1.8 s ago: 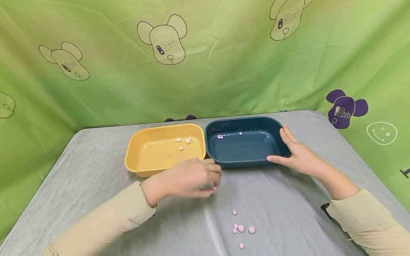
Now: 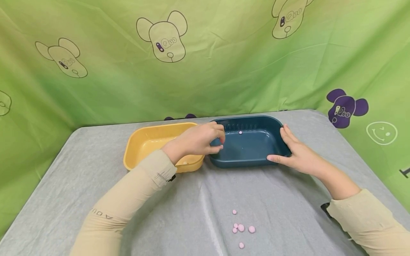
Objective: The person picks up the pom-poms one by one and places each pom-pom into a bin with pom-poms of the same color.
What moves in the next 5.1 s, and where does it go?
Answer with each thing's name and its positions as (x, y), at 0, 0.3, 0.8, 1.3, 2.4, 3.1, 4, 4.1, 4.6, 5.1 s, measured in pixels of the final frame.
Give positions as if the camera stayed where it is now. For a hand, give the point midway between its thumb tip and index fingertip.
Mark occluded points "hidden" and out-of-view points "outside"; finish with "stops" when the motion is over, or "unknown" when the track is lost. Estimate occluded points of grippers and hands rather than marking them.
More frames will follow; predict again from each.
small pink pom-pom: (222, 146) (229, 155) stops
left hand: (233, 147) (232, 146) (227, 149) (229, 156) (240, 180) (246, 201) (247, 215) (246, 215) (245, 214) (242, 213)

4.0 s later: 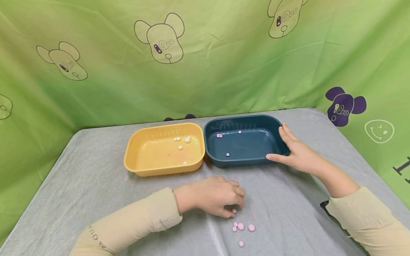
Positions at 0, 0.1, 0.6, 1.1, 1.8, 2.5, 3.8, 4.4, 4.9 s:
small pink pom-pom: (234, 210) (234, 210) (234, 211) (232, 210) (232, 208) (231, 194) (225, 157) (220, 147) (224, 152)
left hand: (246, 213) (245, 213) (244, 213) (241, 212) (241, 210) (241, 196) (237, 160) (232, 149) (234, 145)

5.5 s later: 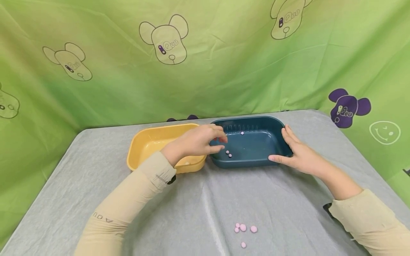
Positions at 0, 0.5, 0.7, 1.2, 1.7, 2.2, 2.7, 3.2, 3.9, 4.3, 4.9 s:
left hand: (236, 146) (236, 151) (237, 156) (239, 167) (244, 179) (249, 196) (252, 213) (256, 224) (254, 228) stops

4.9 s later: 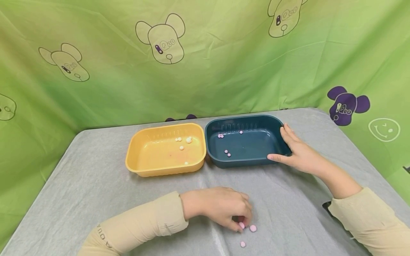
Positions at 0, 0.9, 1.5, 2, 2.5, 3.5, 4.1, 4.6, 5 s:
large pink pom-pom: (242, 225) (239, 214) (237, 199) (234, 183) (233, 166) (227, 139) (234, 136) stops
left hand: (252, 229) (250, 218) (248, 201) (246, 186) (245, 168) (240, 142) (236, 144) (236, 152) (238, 159)

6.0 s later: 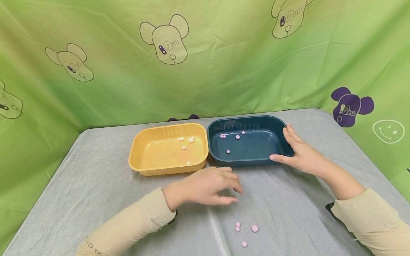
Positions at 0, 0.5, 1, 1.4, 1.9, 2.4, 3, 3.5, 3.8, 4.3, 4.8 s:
small pink pom-pom: (238, 224) (238, 224) (238, 224) (238, 224) (234, 224) (233, 222) (232, 220) (231, 212) (230, 204) (229, 187) (224, 168)
left hand: (250, 197) (253, 216) (251, 224) (248, 227) (244, 227) (241, 223) (241, 222) (240, 214) (239, 205) (239, 189) (236, 170)

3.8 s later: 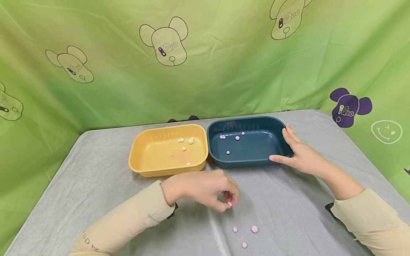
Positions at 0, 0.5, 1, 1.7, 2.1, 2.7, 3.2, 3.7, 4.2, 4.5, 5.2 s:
small pink pom-pom: (229, 204) (229, 188) (224, 169) (222, 152) (221, 146) (225, 160) hidden hidden hidden hidden hidden
left hand: (239, 206) (239, 190) (236, 171) (234, 153) (232, 148) (230, 148) (233, 157) (237, 166) (242, 176) (248, 183) (261, 206)

